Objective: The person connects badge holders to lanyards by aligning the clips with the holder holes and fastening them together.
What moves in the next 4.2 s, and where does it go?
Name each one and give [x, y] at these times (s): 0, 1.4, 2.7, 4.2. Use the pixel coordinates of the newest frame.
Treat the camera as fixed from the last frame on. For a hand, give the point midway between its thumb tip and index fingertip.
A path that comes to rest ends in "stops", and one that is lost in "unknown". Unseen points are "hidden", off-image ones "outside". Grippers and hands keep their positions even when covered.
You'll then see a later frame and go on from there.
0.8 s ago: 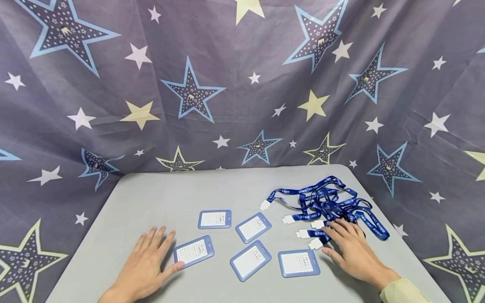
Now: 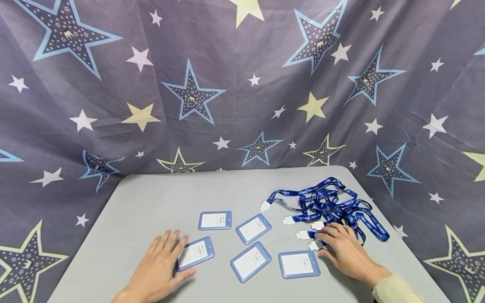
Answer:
left hand: [187, 251] [204, 257] [224, 260] [265, 264]

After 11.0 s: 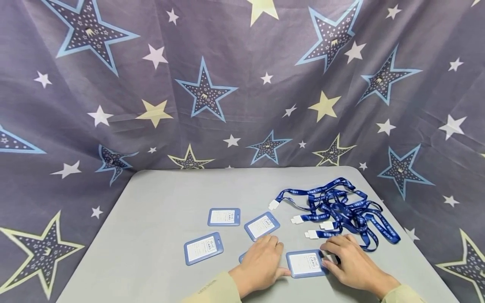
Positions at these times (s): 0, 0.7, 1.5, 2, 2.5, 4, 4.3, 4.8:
blue lanyard with white clip: [329, 234] [329, 234] [329, 234] [329, 234] [329, 234] [318, 234] stops
left hand: [279, 259] [264, 256] [250, 256] [242, 258] [241, 259] stops
right hand: [314, 254] [313, 252] [310, 251] [309, 252] [309, 247] [305, 232] stops

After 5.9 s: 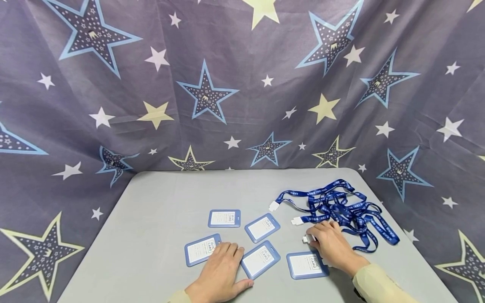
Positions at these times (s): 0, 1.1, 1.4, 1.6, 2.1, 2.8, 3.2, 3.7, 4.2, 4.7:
blue lanyard with white clip: [317, 238] [312, 240] [310, 240] [310, 240] [308, 241] [334, 233] [333, 234] [332, 234] [329, 235] [326, 236]
right hand: [302, 237] [297, 239] [296, 240] [295, 240] [292, 240] [289, 241] [288, 241] [285, 242] [281, 244] [279, 247]

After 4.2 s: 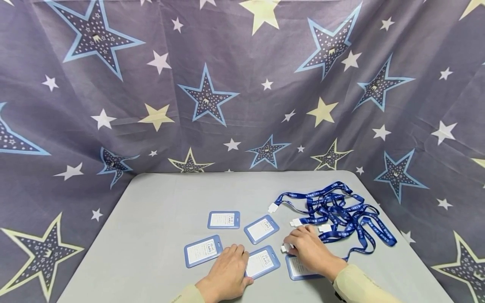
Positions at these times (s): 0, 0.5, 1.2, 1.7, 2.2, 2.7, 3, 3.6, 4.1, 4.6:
right hand: [280, 245] [278, 248] [276, 250] [276, 250] [275, 252] stops

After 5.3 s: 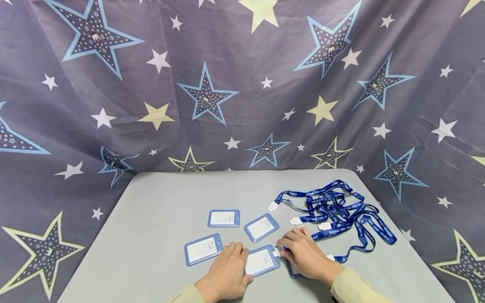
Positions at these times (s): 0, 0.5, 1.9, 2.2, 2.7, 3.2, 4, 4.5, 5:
blue lanyard with white clip: [319, 236] [317, 234] [307, 240] stops
left hand: [244, 262] [241, 261] [229, 256] [227, 255] [224, 254] stops
right hand: [272, 247] [273, 247] [292, 235] [296, 233] [304, 227] [312, 223] [318, 225] stops

